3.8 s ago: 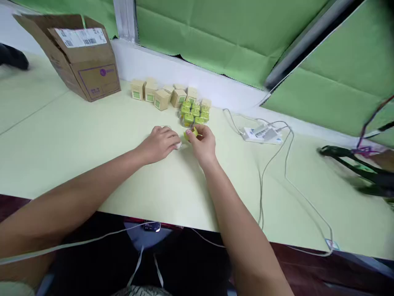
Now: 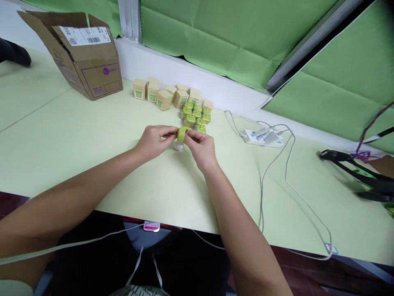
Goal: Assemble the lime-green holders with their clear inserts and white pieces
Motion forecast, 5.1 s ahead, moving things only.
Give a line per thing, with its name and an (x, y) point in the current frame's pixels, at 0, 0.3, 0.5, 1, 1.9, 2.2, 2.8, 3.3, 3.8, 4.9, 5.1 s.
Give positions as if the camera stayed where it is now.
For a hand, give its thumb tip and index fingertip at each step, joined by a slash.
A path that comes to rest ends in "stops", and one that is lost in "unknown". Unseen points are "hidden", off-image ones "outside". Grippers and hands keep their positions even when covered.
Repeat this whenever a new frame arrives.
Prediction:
lime-green holder cap: (182, 134) (182, 135) (180, 137) (179, 136) (176, 133) (176, 133) (177, 134) (176, 134) (176, 134) (175, 136) (174, 139)
thin yellow-green looped stick: hidden hidden hidden hidden (184, 130) (185, 130) (186, 131) (193, 132) (191, 128) (180, 136) (178, 138)
left hand: (176, 135)/(181, 135) (176, 144)/(186, 127) (175, 143)/(188, 131) (175, 143)/(185, 130) (173, 139)/(181, 126) (173, 139)/(179, 127) (175, 141)/(178, 128) (174, 142)/(177, 129) (176, 142)/(177, 130) (174, 141)/(178, 131) (173, 141)/(179, 136)
right hand: (179, 135)/(180, 135) (182, 139)/(182, 140) (181, 140)/(184, 141) (184, 139)/(187, 141) (183, 133)/(187, 138) (185, 132)/(188, 131) (185, 132)/(184, 132) (188, 130)/(191, 131) (188, 130)/(189, 125) (181, 137)/(177, 136) (181, 140)/(176, 140)

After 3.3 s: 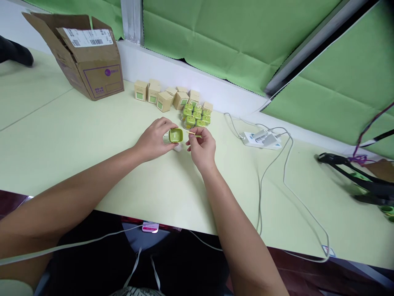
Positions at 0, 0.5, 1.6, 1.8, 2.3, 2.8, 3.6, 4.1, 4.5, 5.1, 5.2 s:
lime-green holder cap: (176, 135) (176, 135) (175, 137) (174, 140) (174, 143) (174, 141) (178, 143) stops
thin yellow-green looped stick: (193, 133) (191, 129) (180, 137) (178, 139) hidden hidden hidden hidden hidden hidden hidden
left hand: (174, 142)/(177, 130) (176, 143)/(177, 131) (174, 141)/(178, 132) (172, 142)/(179, 137) (171, 143)/(178, 140) (170, 142)/(178, 138) (175, 144)/(183, 138) stops
right hand: (188, 132)/(190, 133) (188, 131)/(189, 126) (181, 138)/(177, 137) (181, 141)/(176, 141) (179, 144)/(173, 146) (178, 142)/(171, 142) (176, 141)/(177, 139) (178, 142)/(177, 141) (178, 141)/(177, 141) stops

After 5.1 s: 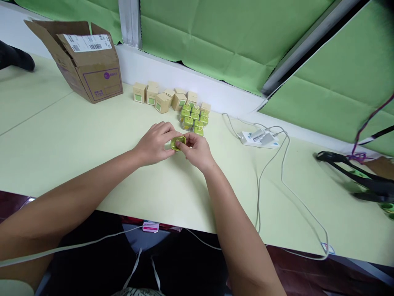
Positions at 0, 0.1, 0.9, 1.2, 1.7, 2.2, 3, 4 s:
lime-green holder cap: (178, 143) (178, 143) (170, 127) (166, 127) (171, 133) (171, 136) stops
small white piece: hidden hidden (176, 148) (176, 146) (182, 133) (179, 135) stops
left hand: (174, 146)/(181, 138) (174, 146)/(181, 139) (172, 136)/(173, 122) (169, 135)/(170, 122) (170, 140)/(177, 127) (169, 140)/(179, 130) (170, 141)/(179, 130) (174, 144)/(179, 131)
right hand: (176, 143)/(178, 143) (175, 142)/(178, 143) (180, 136)/(182, 136) (172, 149)/(172, 143) (179, 132)/(182, 130) (177, 134)/(181, 131) (172, 137)/(178, 136) (174, 137)/(177, 135)

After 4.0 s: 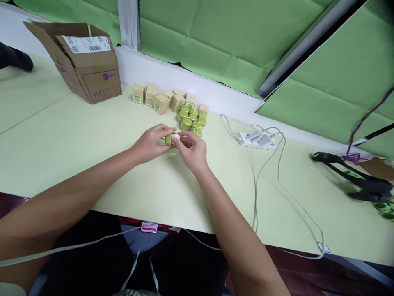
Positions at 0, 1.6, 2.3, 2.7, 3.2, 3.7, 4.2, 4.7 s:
lime-green holder cap: (170, 139) (168, 136) (168, 139) (168, 139) (168, 140) (168, 141) (167, 136) (154, 121)
small white piece: (175, 138) (174, 137) (174, 139) (174, 139) (174, 140) (174, 141) (173, 136) (158, 119)
thin yellow-green looped stick: hidden (161, 137) (162, 139) (162, 139) (162, 141) (162, 141) (161, 136) (149, 125)
left hand: (173, 145)/(178, 132) (173, 143)/(176, 133) (172, 146)/(174, 135) (172, 146)/(174, 136) (172, 147)/(174, 137) (172, 148)/(174, 138) (173, 143)/(174, 130) (159, 127)/(158, 110)
right hand: (173, 138)/(176, 136) (185, 131)/(185, 133) unknown

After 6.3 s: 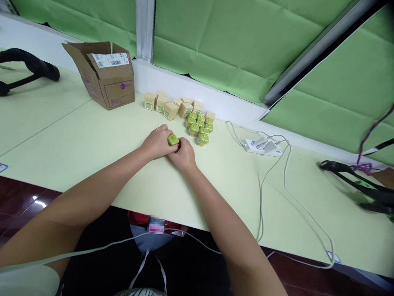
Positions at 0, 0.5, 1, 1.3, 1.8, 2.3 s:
right hand: (168, 149)/(175, 146) (139, 256)/(136, 263) unknown

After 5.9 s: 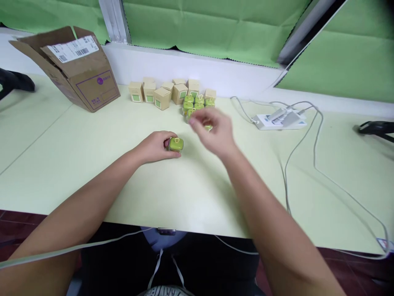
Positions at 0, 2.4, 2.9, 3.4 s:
lime-green holder cap: (176, 144) (193, 122) (193, 122) hidden
clear plastic insert cup: (168, 145) (192, 129) (192, 129) hidden
left hand: (180, 155)/(177, 146) (193, 157)/(195, 150) (191, 156)/(193, 144) (173, 126)/(173, 120)

